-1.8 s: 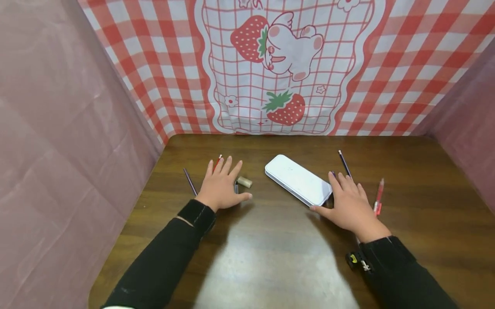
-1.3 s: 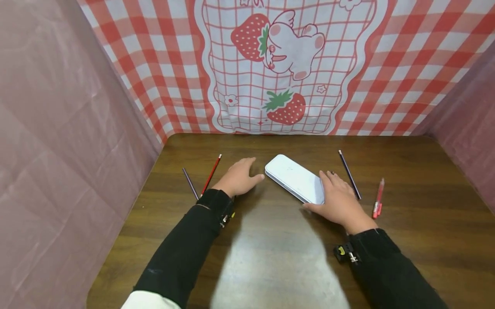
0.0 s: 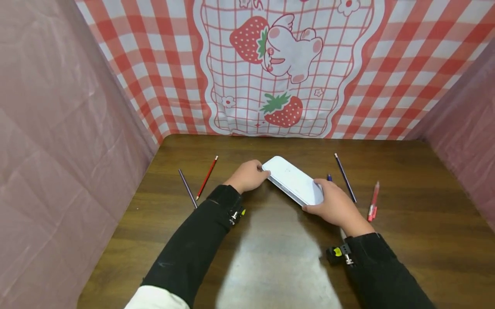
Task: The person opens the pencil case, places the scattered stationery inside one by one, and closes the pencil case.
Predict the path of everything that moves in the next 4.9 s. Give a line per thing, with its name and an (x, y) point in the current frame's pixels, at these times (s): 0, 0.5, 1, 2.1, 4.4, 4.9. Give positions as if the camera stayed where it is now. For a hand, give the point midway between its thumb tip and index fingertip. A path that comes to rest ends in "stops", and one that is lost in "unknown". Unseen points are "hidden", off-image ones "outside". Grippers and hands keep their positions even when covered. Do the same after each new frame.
white pencil case: (294, 182) (287, 183) (277, 192) (282, 210) (290, 209) (288, 208)
left hand: (270, 170) (265, 164) (259, 175) (253, 192) (290, 213) (284, 214)
right hand: (313, 193) (307, 193) (303, 199) (321, 193) unknown

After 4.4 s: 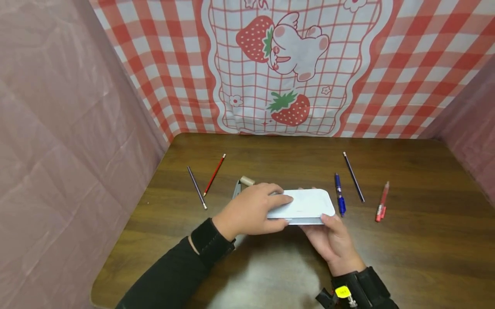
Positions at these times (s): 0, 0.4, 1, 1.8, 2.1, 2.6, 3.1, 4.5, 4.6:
white pencil case: (293, 206) (291, 205) (286, 201) (291, 199) (289, 200) (286, 203) (281, 203) (280, 214) (279, 214)
left hand: (293, 210) (288, 211) (301, 207) (272, 190) (265, 193) (261, 191) (257, 189) (249, 186) (249, 186)

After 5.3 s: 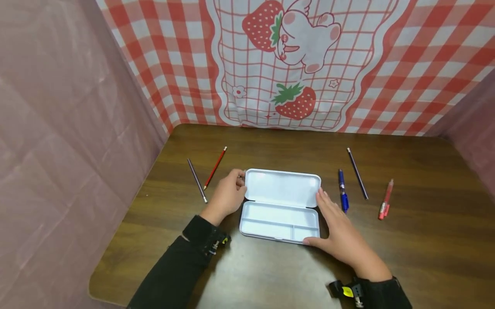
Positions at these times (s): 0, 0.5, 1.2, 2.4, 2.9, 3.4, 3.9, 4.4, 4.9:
dark purple pencil: (197, 180) (197, 180) (197, 180) (198, 180) (193, 182) (189, 185) (188, 183) (215, 180) (257, 194)
left hand: (251, 180) (252, 186) (240, 182) (198, 178) (197, 178) (195, 181) (197, 180) (224, 181) (262, 196)

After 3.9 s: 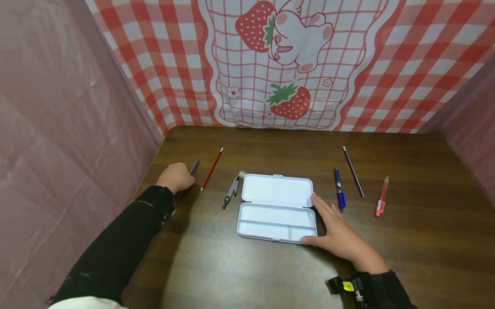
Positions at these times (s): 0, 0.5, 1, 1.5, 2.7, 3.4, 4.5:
dark purple pencil: (184, 185) (211, 181) (253, 194) (267, 197) (273, 203) (279, 216) (279, 224)
left hand: (193, 181) (220, 182) (258, 196) (271, 195) (280, 202) (285, 215) (282, 223)

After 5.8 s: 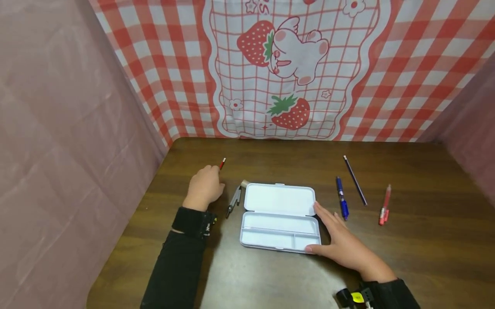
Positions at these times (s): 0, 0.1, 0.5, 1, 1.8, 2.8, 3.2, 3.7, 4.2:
red pencil: (221, 166) (221, 166) (215, 181) (217, 178) (243, 178) (272, 208) (279, 222) (279, 227) (280, 229)
left hand: (227, 178) (223, 179) (217, 190) (219, 187) (241, 185) (262, 208) (267, 218) (270, 222) (269, 224)

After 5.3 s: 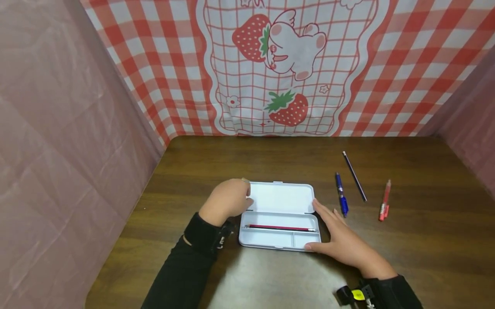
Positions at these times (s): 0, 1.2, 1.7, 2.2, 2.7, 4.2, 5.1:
gray drawing compass: hidden (233, 197) (233, 194) (233, 194) (234, 193) (266, 213) (273, 240)
left hand: (254, 199) (230, 203) (232, 200) (233, 202) (232, 202) (267, 215) (273, 232)

